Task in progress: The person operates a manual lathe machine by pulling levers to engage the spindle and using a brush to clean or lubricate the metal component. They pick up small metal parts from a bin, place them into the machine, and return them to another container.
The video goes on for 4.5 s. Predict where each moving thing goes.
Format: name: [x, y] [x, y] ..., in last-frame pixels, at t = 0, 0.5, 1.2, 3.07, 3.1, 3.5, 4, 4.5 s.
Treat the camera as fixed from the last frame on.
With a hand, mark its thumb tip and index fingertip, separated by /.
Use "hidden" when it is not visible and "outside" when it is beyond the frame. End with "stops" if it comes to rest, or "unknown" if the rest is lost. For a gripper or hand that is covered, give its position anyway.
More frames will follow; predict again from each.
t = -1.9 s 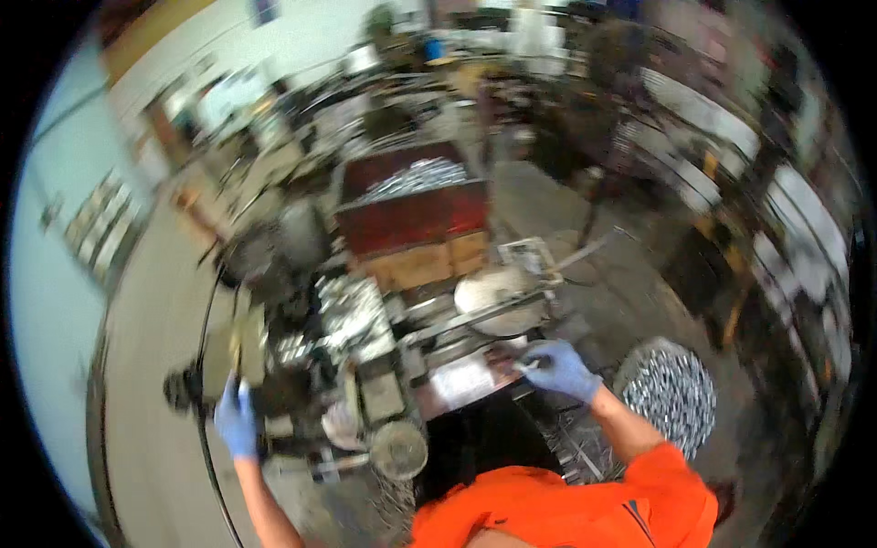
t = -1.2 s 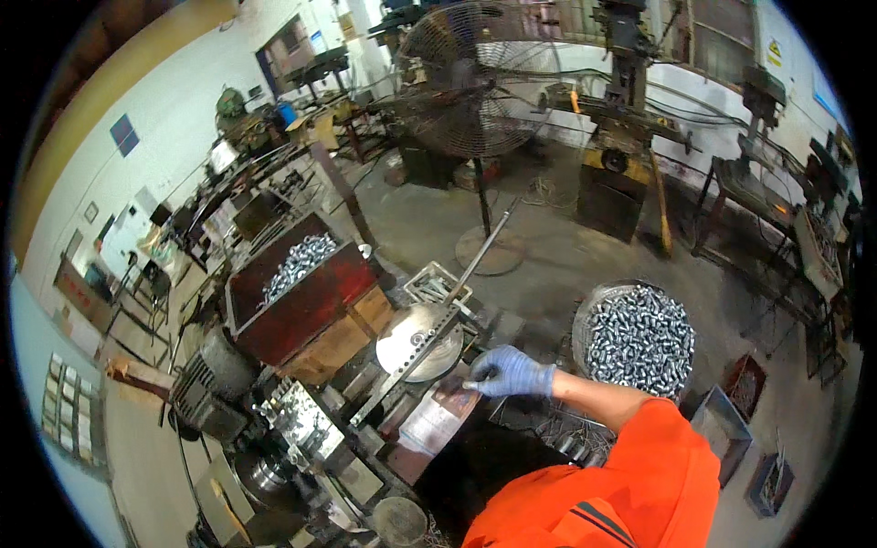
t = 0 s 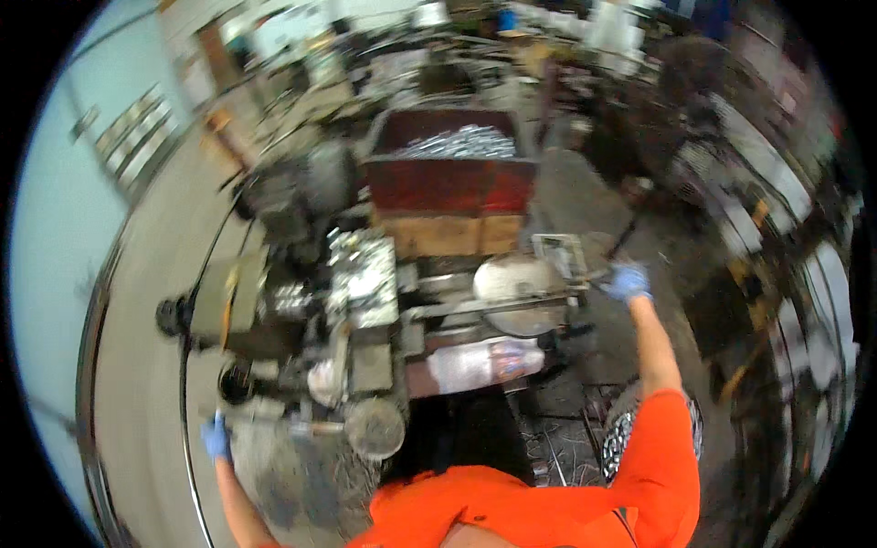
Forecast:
steel feed lever on disc: [603, 277] [636, 328] [639, 351] [633, 352] [632, 352] [632, 352] [627, 362] [628, 365]
lathe tool slide block: [363, 278] [378, 278] [384, 271] [380, 269] [380, 269] [380, 269] [369, 279] [369, 280]
left hand: [218, 412]/[225, 423] [228, 401]/[234, 409] stops
right hand: [604, 284]/[614, 271] [674, 361]/[684, 357] [677, 410]/[686, 408] [671, 419]/[681, 415] [671, 419]/[681, 416] [673, 420]/[682, 416] [668, 425]/[678, 422] [667, 428]/[678, 426]

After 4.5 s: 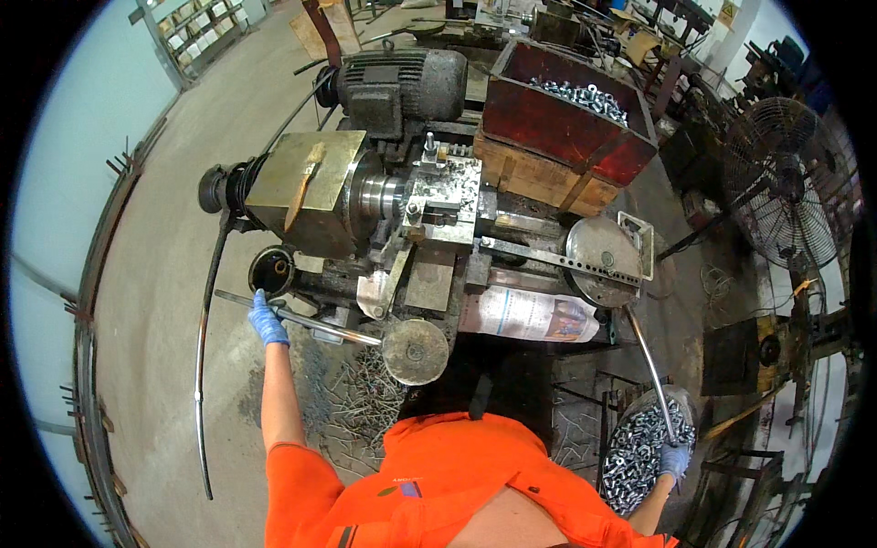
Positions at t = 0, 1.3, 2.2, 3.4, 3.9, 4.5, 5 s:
steel feed lever on disc: [652, 370] [649, 372] [648, 373] [678, 276] [689, 288] stops
small shiny metal part: hidden hidden hidden hidden [651, 349] [576, 234] [426, 165]
left hand: [259, 289]/[268, 292] [258, 289]/[268, 292] [257, 290]/[268, 292] [257, 300]/[270, 305] [330, 320]/[322, 326] [305, 336]/[296, 331] [200, 359]/[198, 362]
right hand: [665, 445]/[675, 448] [662, 448]/[670, 451] [658, 452]/[668, 452] [654, 285]/[679, 271] [642, 347]/[653, 344] [557, 231]/[564, 226] [419, 170]/[434, 168]

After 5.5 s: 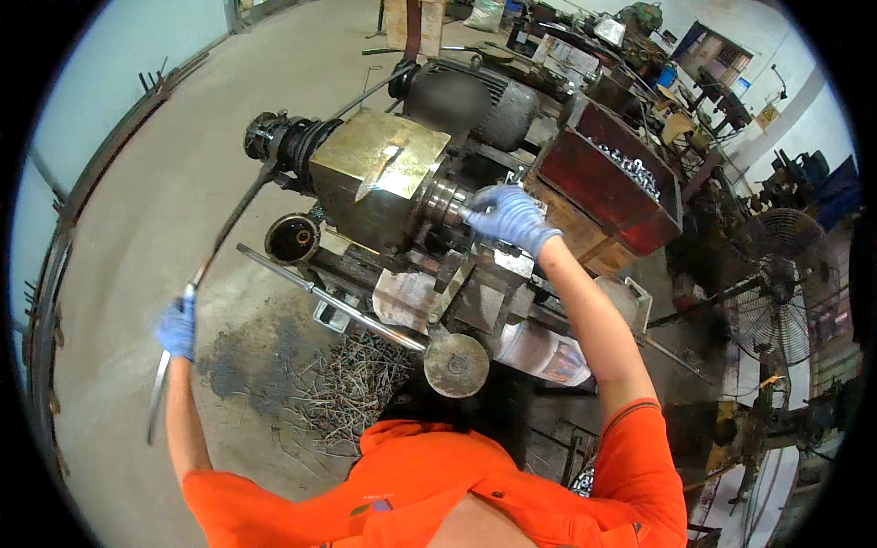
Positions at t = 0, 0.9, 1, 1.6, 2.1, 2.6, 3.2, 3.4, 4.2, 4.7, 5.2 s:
wooden-handled brush: [380, 170] [380, 170] [380, 170] [380, 170] [387, 163] [354, 130] [470, 225] [435, 241] [393, 163] stops
long bent steel lever: [193, 285] [243, 324] [241, 321] [248, 282] [288, 245] stops
small shiny metal part: [467, 210] [476, 209] [492, 207] [641, 160] hidden hidden hidden hidden hidden hidden hidden
small shiny metal part: hidden hidden hidden hidden [560, 367] [571, 390] [581, 402] [579, 405] [590, 414] hidden hidden
left hand: [192, 293]/[186, 310] [252, 328]/[240, 341] [253, 328]/[238, 339] [267, 298]/[244, 272] [381, 197]/[366, 167] [357, 134]/[346, 134] [468, 240]/[462, 230] [449, 261]/[445, 253] [335, 194]/[324, 174] [353, 276]/[343, 273] [347, 273]/[339, 276]
right hand: [463, 213]/[474, 208] [462, 218]/[482, 214] [475, 215]/[498, 214] [618, 179]/[635, 162] [545, 366]/[553, 357] [559, 386]/[564, 381] [571, 398]/[576, 391] [565, 401]/[571, 394] [579, 412]/[587, 410] [605, 466]/[608, 471] [609, 456]/[618, 458]

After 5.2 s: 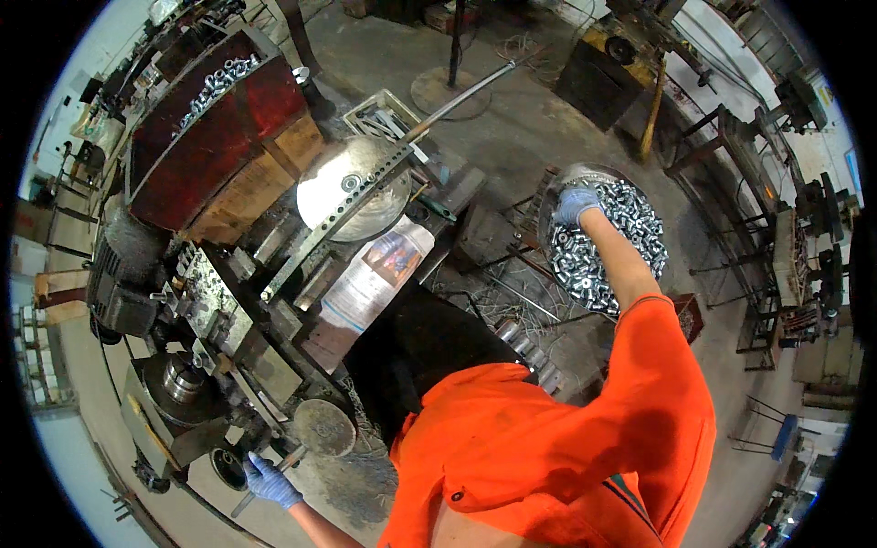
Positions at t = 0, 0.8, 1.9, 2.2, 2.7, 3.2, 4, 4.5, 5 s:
long bent steel lever: [222, 519] [222, 519] [222, 519] [222, 519] [228, 547] [270, 543] outside outside outside
small shiny metal part: hidden hidden [304, 400] [302, 397] [227, 404] [196, 357] [195, 361] [184, 374] [184, 374]
left hand: [250, 453]/[255, 453] [249, 450]/[256, 452] [284, 386]/[310, 383] [289, 380]/[308, 388] [241, 508]/[236, 507] [288, 531]/[284, 538] outside [254, 545]/[246, 547] [288, 448]/[285, 448]
right hand: [555, 214]/[565, 201] [549, 212]/[558, 201] [326, 416]/[310, 406] [322, 426]/[310, 405] [246, 421]/[237, 396] [210, 375]/[208, 341] [209, 377]/[207, 345] [192, 365]/[193, 345] [367, 172]/[369, 159]

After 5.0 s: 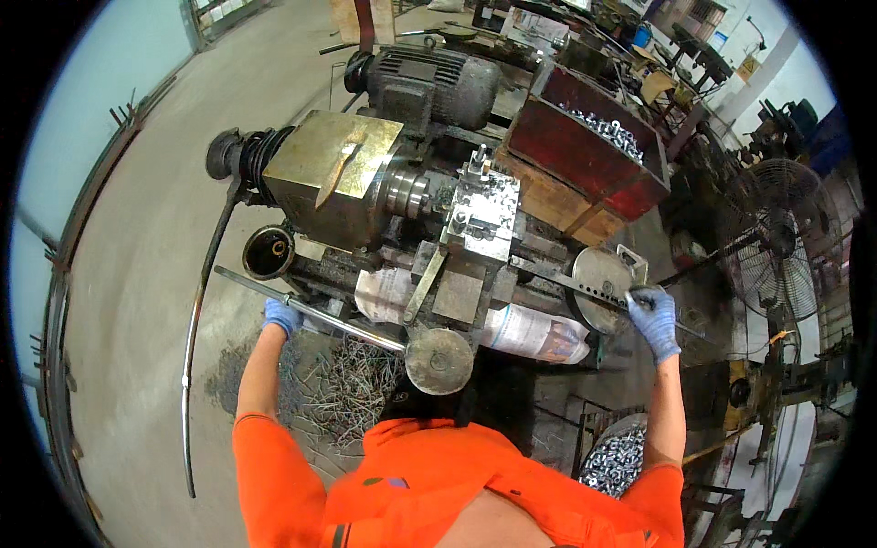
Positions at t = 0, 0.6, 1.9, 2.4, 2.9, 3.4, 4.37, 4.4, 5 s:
steel feed lever on disc: [678, 325] [668, 325] [640, 387] [640, 386] [639, 385] [637, 386] stops
left hand: [301, 308]/[297, 304] [242, 270]/[243, 268] [287, 255]/[279, 257] stops
right hand: [628, 297]/[634, 293] [664, 336]/[677, 328] [650, 456]/[657, 459] [648, 458]/[658, 461] [646, 460]/[654, 463] [644, 462]/[653, 462] stops

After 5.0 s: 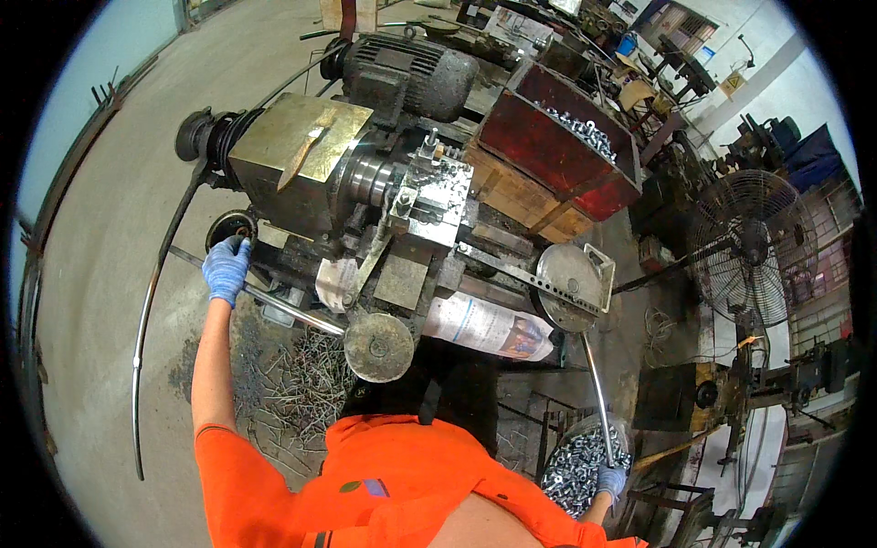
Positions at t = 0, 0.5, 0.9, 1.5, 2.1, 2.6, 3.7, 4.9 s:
steel feed lever on disc: [599, 392] [598, 393] [598, 394] [598, 395] [600, 383] [637, 317] stops
lathe tool slide block: [432, 196] [431, 196] [431, 195] [428, 194] [448, 190] [455, 196] [431, 191] [431, 191]
left hand: [246, 240]/[239, 241] [246, 240]/[239, 240] [246, 239]/[239, 240] [246, 240]/[240, 240] [243, 242]/[237, 241] [249, 244]/[251, 246] [280, 315]/[271, 312] [145, 316]/[146, 328]
right hand: [604, 464]/[618, 468] [598, 466]/[618, 469] [599, 469]/[610, 476] [595, 469]/[620, 469] [600, 408]/[617, 403] [623, 318]/[644, 309] [497, 294]/[497, 295] [388, 210]/[402, 197]

